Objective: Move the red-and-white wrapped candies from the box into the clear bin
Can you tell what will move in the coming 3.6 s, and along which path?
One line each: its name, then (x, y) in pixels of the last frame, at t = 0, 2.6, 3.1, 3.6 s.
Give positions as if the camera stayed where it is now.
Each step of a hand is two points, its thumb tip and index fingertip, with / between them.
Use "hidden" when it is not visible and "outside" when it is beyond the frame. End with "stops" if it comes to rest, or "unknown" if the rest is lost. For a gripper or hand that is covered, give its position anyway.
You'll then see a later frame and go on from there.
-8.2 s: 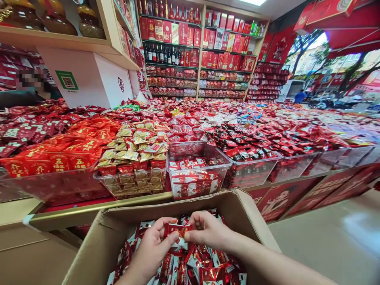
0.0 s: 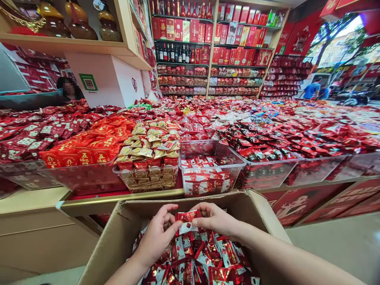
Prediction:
right hand: (193, 223)/(191, 221) (187, 144)/(187, 145) unknown

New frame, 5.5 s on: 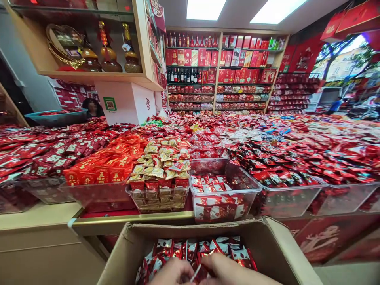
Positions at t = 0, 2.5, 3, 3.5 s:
right hand: outside/(201, 281) (205, 173)/(207, 173) (207, 163)/(210, 162) (209, 277)/(205, 263)

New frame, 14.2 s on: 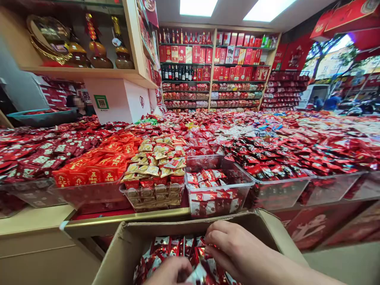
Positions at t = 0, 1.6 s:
left hand: (197, 269)/(197, 269) (180, 267)/(181, 271)
right hand: (211, 250)/(209, 252) (225, 270)/(229, 268)

